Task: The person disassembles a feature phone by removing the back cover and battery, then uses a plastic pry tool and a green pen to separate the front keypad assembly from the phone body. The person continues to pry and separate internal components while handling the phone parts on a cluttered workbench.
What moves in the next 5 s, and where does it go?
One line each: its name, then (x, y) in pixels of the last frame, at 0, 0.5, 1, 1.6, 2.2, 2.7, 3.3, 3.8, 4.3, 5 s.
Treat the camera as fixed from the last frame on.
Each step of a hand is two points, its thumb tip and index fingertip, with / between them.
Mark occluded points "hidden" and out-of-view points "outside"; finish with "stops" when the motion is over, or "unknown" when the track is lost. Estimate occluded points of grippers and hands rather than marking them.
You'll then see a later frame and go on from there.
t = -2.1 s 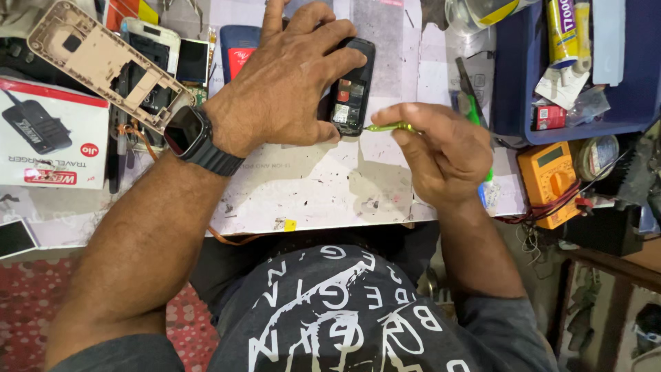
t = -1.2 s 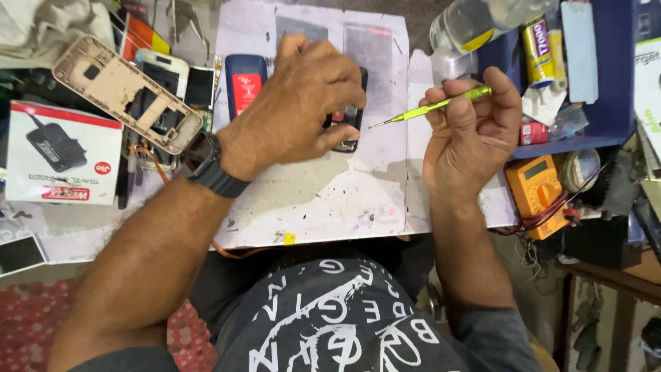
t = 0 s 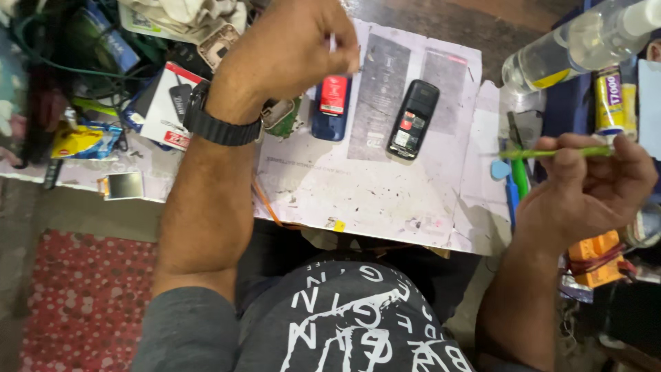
dark blue keypad phone: (413, 120) (413, 120) (415, 128) (457, 129) (455, 115) (455, 120) (447, 126) (444, 133) (444, 134) (460, 158)
yellow-green precision screwdriver: (553, 153) (514, 164) hidden hidden (442, 203) (488, 189) hidden hidden hidden (500, 190)
left hand: (354, 75)/(354, 61) (380, 168)/(410, 96) (390, 161)/(423, 98) (416, 180)/(458, 83) (415, 171)/(461, 77) (413, 168)/(461, 92) (416, 146)/(451, 80) (422, 143)/(444, 86) (425, 144)/(447, 92) (437, 142)/(447, 128)
right hand: (564, 140)/(601, 136) (497, 164)/(514, 151) (474, 159)/(491, 137) (419, 188)/(450, 117) (425, 203)/(439, 168) (483, 198)/(497, 192) (455, 139)/(447, 110) (450, 142)/(440, 117) (446, 146)/(441, 118) (443, 168)/(418, 123)

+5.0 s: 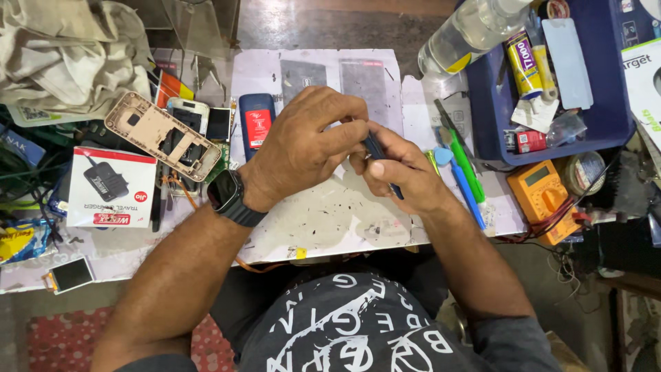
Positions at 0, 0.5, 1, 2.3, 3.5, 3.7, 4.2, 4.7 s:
left hand: (360, 145)/(360, 131) (361, 151)/(363, 133) (355, 156)/(357, 134) (361, 157)/(363, 131) (351, 160)/(358, 135) (350, 158)/(358, 134) (355, 160)/(359, 132) (365, 162)/(365, 132)
right hand: (378, 167)/(350, 128) (383, 173)/(349, 142) (379, 172)/(341, 137) (374, 170)/(342, 129) (370, 171)/(338, 132) (370, 171)/(338, 132) (370, 169)/(339, 130) (377, 179)/(345, 127)

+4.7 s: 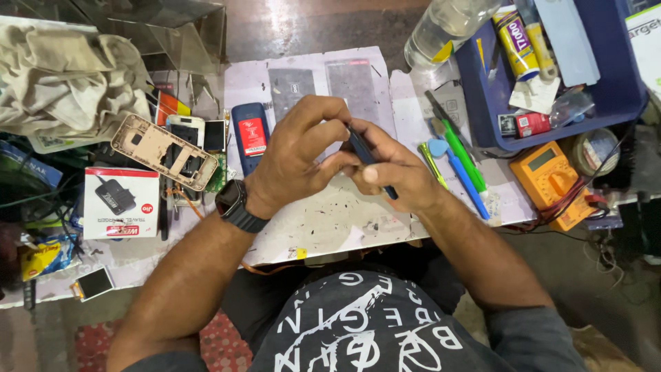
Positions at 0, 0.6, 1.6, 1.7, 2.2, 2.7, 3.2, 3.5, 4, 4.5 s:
dark blue keypad phone: (366, 155) (357, 117) (357, 140) (358, 140) (356, 144) (351, 146) (348, 146) (348, 147) (355, 146) (356, 149)
left hand: (357, 158)/(348, 128) (354, 141)/(340, 133) (347, 143)/(338, 123) (346, 145)/(337, 125) (343, 149)/(337, 126) (341, 151)/(338, 125) (340, 150)/(339, 129) (341, 150)/(341, 128) (343, 150)/(344, 129) (340, 142)/(347, 132)
right hand: (371, 174)/(340, 125) (374, 148)/(411, 68) (364, 159)/(349, 113) (366, 159)/(348, 112) (365, 161)/(347, 118) (361, 160)/(341, 122) (361, 159)/(339, 125) (360, 160)/(339, 126) (361, 157)/(343, 122) (362, 154)/(345, 122)

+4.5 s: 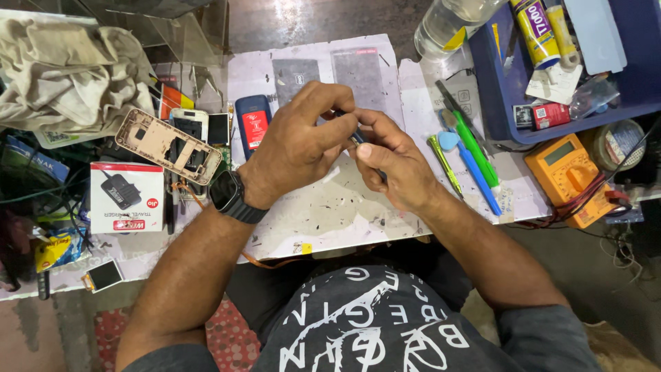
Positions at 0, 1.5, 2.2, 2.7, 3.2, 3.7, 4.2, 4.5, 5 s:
light blue plastic pry pick: (447, 139) (447, 139) (447, 139) (453, 145) (396, 141) (349, 139) (345, 139) (333, 142) (332, 144)
left hand: (342, 136)/(349, 126) (351, 148)/(360, 140) (346, 139)/(352, 134) (348, 139)/(351, 137) (344, 138)/(346, 141) (339, 141)/(339, 143) (343, 141)/(341, 141) (347, 142)/(343, 140) (351, 141)/(345, 135)
right hand: (366, 148)/(348, 116) (374, 149)/(355, 107) (394, 132)/(383, 128) (457, 153)/(452, 134) (408, 148)/(406, 134) (370, 140)/(376, 127) (368, 141)/(381, 133) (364, 142)/(364, 129) (367, 139)/(365, 128)

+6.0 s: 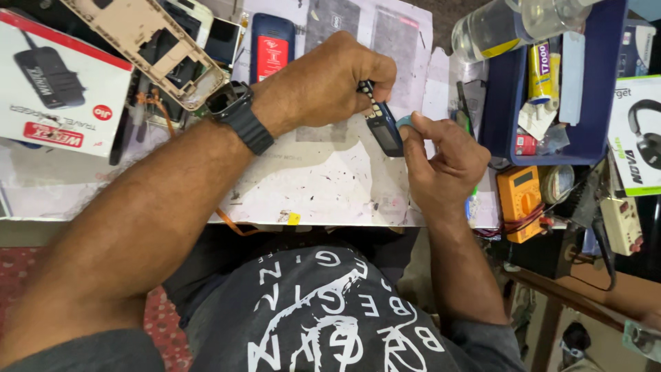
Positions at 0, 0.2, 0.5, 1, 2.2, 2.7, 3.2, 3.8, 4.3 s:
dark blue keypad phone: (377, 115) (377, 116) (379, 117) (378, 117) (377, 107) (390, 110) (396, 118) (400, 118) (404, 119)
light blue plastic pry pick: (405, 124) (405, 129) (410, 134) (413, 145) (409, 125) (414, 122) (414, 119) (419, 117) (424, 102)
left hand: (370, 103)/(378, 97) (370, 104)/(377, 98) (370, 104)/(376, 97) (369, 103)/(376, 99) (372, 98)/(379, 81) (385, 136)/(403, 61) (391, 161)/(402, 50) (389, 157)/(401, 57) (391, 164)/(406, 61)
right hand: (408, 130)/(416, 118) (408, 136)/(417, 123) (412, 141)/(421, 128) (417, 153)/(426, 143) (408, 133)/(415, 111) (407, 131)/(418, 109) (410, 126)/(423, 109) (417, 121)/(425, 108) (421, 107)/(430, 95)

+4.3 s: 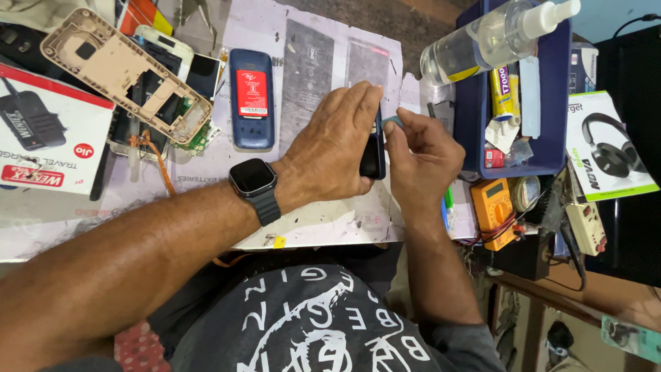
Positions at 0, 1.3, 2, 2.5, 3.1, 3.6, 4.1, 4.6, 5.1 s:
light blue plastic pry pick: (393, 122) (394, 102) (394, 105) (391, 116) (393, 161) (394, 171) (388, 181) (398, 132) (400, 122)
left hand: (366, 180)/(374, 85) (367, 188)/(379, 85) (368, 188)/(379, 89) (367, 187)/(382, 96) (370, 184)/(380, 104) (369, 186)/(381, 105) (367, 186)/(382, 105) (363, 191)/(390, 96) (383, 166)/(396, 101)
right hand: (390, 126)/(398, 115) (392, 103)/(400, 92) (393, 109)/(398, 98) (389, 119)/(393, 109) (391, 166)/(396, 156) (393, 176)/(400, 164) (389, 184)/(398, 172) (396, 136)/(404, 125) (396, 126)/(408, 114)

